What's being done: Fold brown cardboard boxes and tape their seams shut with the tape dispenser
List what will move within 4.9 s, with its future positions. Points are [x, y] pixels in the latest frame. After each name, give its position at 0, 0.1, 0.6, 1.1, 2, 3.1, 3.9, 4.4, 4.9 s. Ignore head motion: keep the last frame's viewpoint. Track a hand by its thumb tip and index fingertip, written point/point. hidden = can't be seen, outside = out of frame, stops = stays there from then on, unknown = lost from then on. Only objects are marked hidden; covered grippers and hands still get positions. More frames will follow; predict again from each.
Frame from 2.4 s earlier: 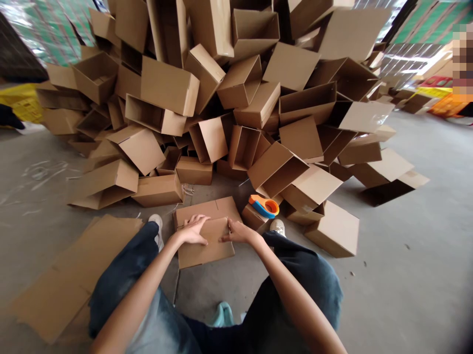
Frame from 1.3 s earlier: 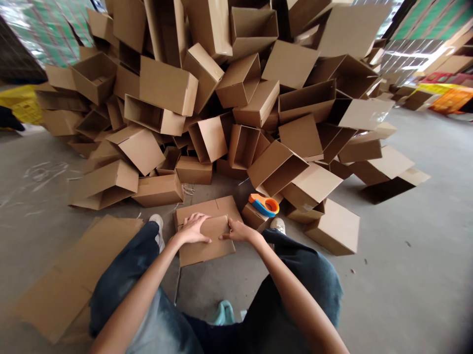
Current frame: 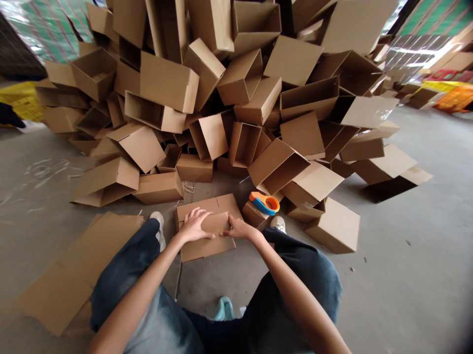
brown cardboard box: [208, 236] [207, 236] [207, 237] [207, 237] [203, 224] [210, 223] [208, 223] [211, 234] [212, 234]
left hand: [212, 238]/[212, 213] [212, 238]/[212, 214] [210, 238]/[213, 214] [210, 238]/[213, 215] [208, 246]/[209, 207] [209, 223]/[190, 208] [197, 216]/[195, 209] [201, 229]/[198, 204] [204, 229]/[198, 204]
right hand: [221, 235]/[225, 221] [220, 235]/[225, 220] [220, 235]/[225, 222] [220, 236]/[224, 222] [218, 218]/[221, 213] [218, 222]/[217, 209] [221, 235]/[216, 217] [213, 237]/[217, 215] [215, 234]/[218, 215]

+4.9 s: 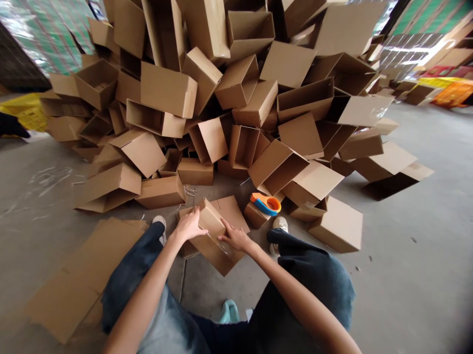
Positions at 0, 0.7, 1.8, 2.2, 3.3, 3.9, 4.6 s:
brown cardboard box: [215, 236] [214, 236] [211, 233] [212, 233] [205, 234] [207, 230] [211, 232]
left hand: [206, 231]/[199, 207] [202, 227]/[201, 204] [200, 227]/[190, 219] [207, 231]/[189, 217] [195, 232]/[177, 222] [197, 226]/[180, 223] [202, 232]/[187, 227]
right hand: [218, 236]/[220, 217] [218, 236]/[221, 217] [218, 232]/[239, 218] [217, 232]/[236, 221] [220, 236]/[234, 222] [235, 231]/[230, 226] [238, 227]/[234, 223]

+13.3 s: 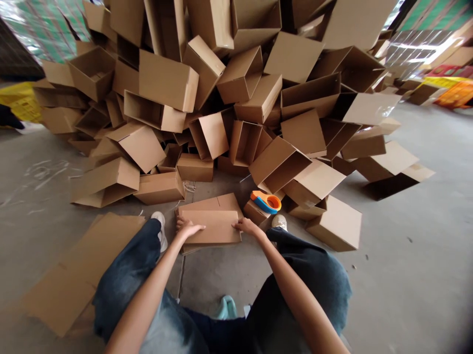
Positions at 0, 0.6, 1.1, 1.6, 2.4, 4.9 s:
right hand: [233, 225]/[238, 230] [233, 225]/[238, 230] [233, 225]/[237, 230] [233, 225]/[236, 229] [223, 229]/[236, 224] [219, 230]/[240, 214]

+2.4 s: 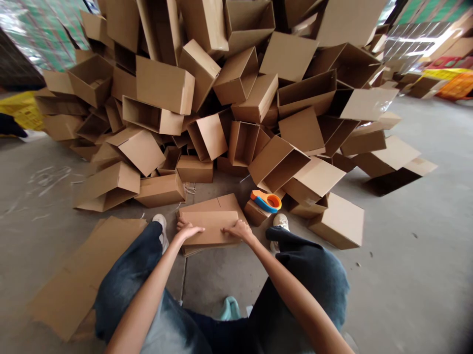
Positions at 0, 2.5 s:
right hand: [223, 230]/[236, 224] [219, 231]/[240, 214]

